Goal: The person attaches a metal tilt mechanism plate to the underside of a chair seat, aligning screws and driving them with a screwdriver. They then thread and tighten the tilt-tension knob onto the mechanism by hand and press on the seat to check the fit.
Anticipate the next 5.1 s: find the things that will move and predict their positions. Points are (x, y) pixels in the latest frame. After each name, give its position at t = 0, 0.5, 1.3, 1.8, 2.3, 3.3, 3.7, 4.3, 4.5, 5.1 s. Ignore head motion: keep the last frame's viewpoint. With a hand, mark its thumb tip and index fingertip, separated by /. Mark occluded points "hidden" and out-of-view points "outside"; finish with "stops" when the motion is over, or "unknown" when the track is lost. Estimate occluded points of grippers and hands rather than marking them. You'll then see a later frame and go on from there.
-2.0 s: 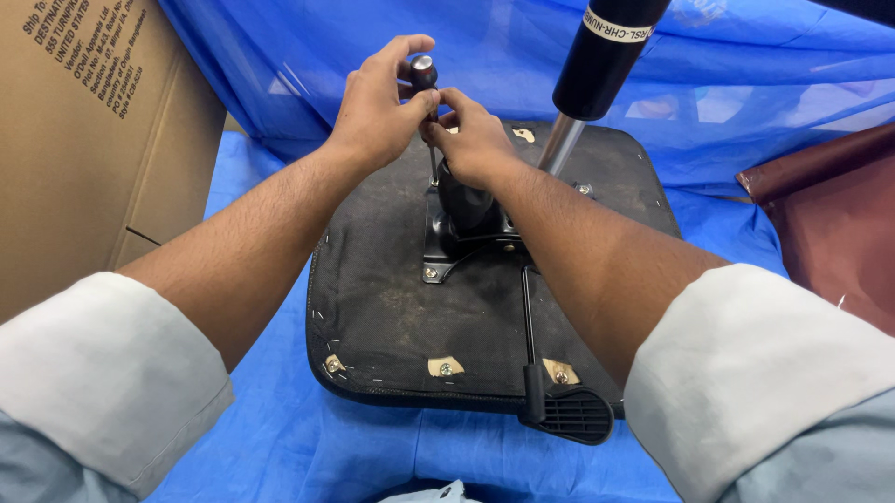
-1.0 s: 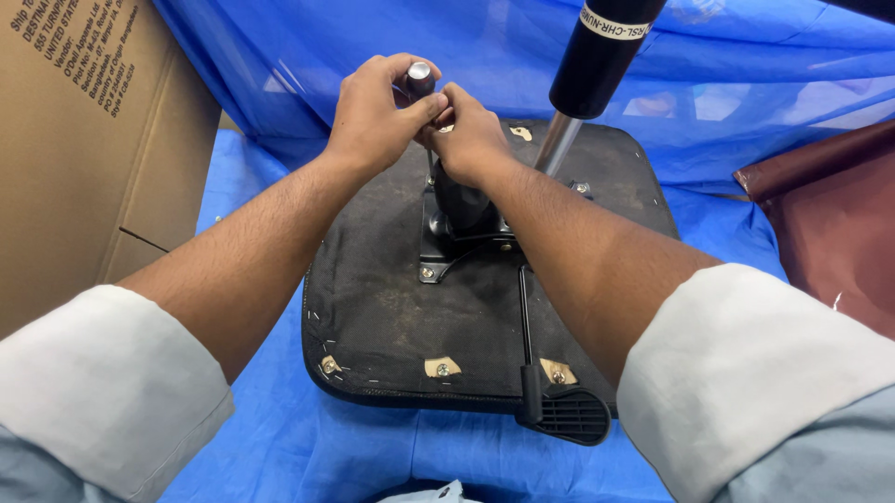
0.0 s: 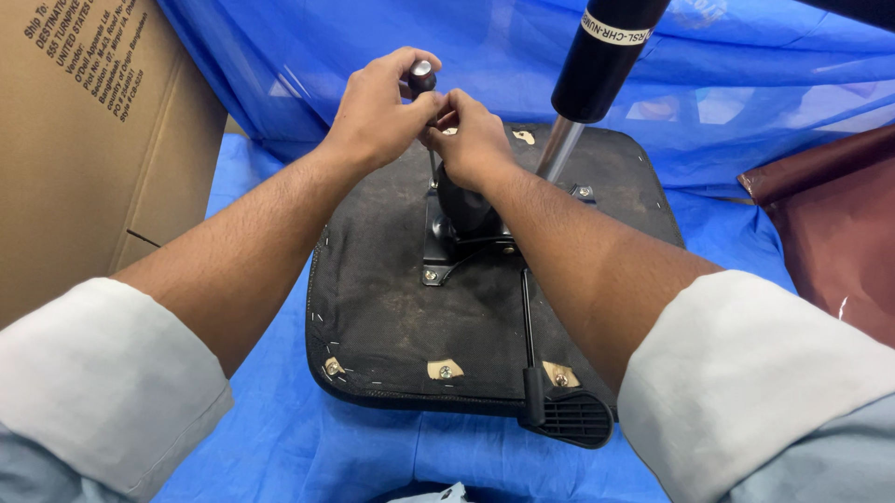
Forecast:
screwdriver with black and red handle: (425, 109) (424, 109) (424, 106) (428, 107) (430, 108) (426, 111) (388, 115) (396, 257) (401, 244) (369, 256)
left hand: (438, 98)/(429, 63) (436, 92)/(428, 44) (436, 86)/(427, 50) (439, 87)/(423, 65) (449, 90)/(427, 61) (441, 94)/(419, 73) (401, 117)/(391, 96) (394, 299)/(392, 262) (405, 295)/(408, 256) (408, 291)/(406, 249)
right hand: (416, 132)/(437, 120) (418, 127)/(437, 116) (420, 127)/(433, 110) (416, 125)/(432, 98) (420, 128)/(436, 108) (415, 132)/(429, 113) (437, 143)/(432, 124) (439, 147)/(433, 140) stops

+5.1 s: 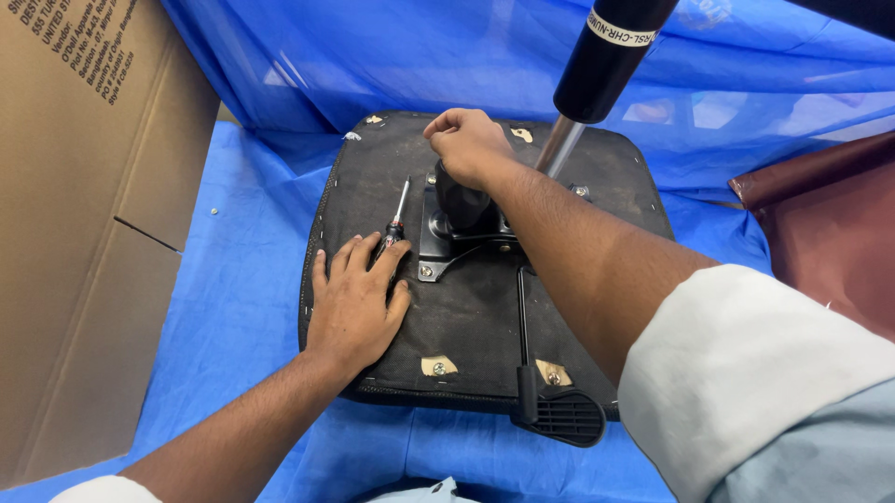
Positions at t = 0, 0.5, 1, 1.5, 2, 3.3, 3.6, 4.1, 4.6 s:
long metal screw: hidden hidden hidden (543, 262) (543, 262) (562, 233) (584, 189) (572, 162) (562, 139)
left hand: (402, 285)/(401, 243) (353, 256)/(356, 226) (294, 318)/(299, 305) (308, 338)/(310, 316) (309, 320)/(314, 319) (325, 315)/(312, 325) (326, 316)/(310, 327) (372, 323)/(365, 295) (377, 332)/(370, 300)
right hand: (438, 140)/(432, 138) (426, 135)/(430, 119) (493, 294)/(489, 282) (506, 319)/(503, 306) (635, 268)/(601, 275) (566, 241)/(571, 230) (581, 197)/(580, 172) (565, 178)/(570, 174) (557, 145)/(558, 138)

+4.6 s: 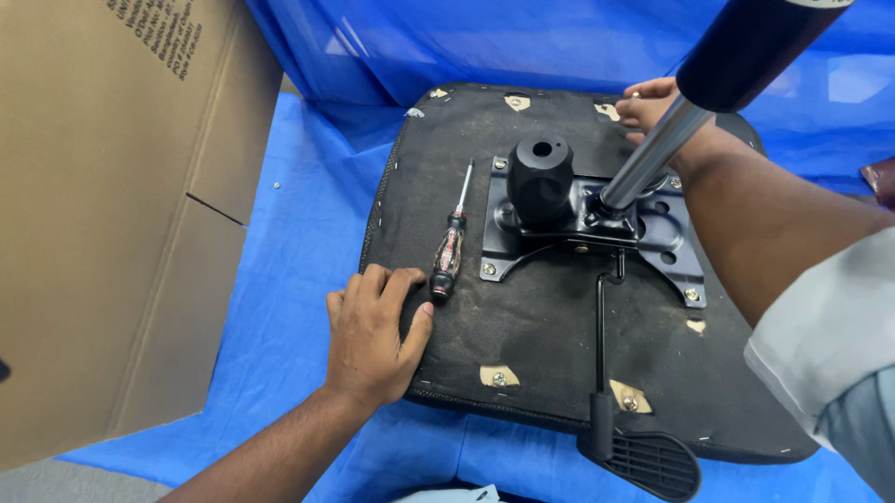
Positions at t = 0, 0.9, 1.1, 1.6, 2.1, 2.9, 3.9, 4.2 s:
long metal screw: (635, 96) (594, 97) (598, 89) (598, 99) stops
left hand: (428, 308)/(421, 274) (422, 309)/(420, 273) (422, 307)/(421, 273) (422, 302)/(421, 272) (420, 301)/(419, 269) (413, 305)/(419, 265) stops
right hand: (626, 104)/(628, 97) (590, 100)/(584, 94) (592, 100)/(590, 89) (608, 94)/(609, 92) (598, 99)/(599, 100) (597, 106)/(598, 107) stops

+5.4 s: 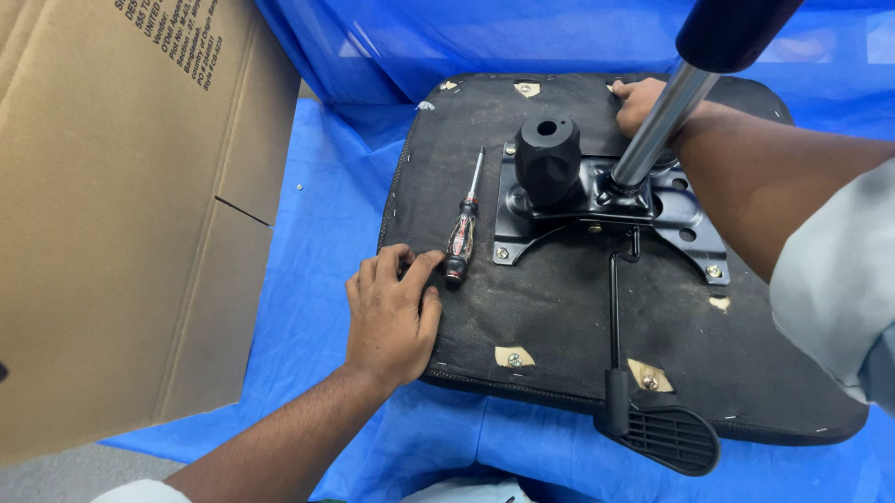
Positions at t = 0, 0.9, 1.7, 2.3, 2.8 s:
left hand: (431, 294)/(436, 256) (426, 288)/(431, 250) (419, 281)/(407, 226) (470, 312)/(457, 249) (459, 305)/(449, 245)
right hand: (639, 122)/(617, 86) (636, 127)/(632, 72) (667, 278)/(691, 233) (631, 325)/(655, 273) (622, 321)/(645, 273)

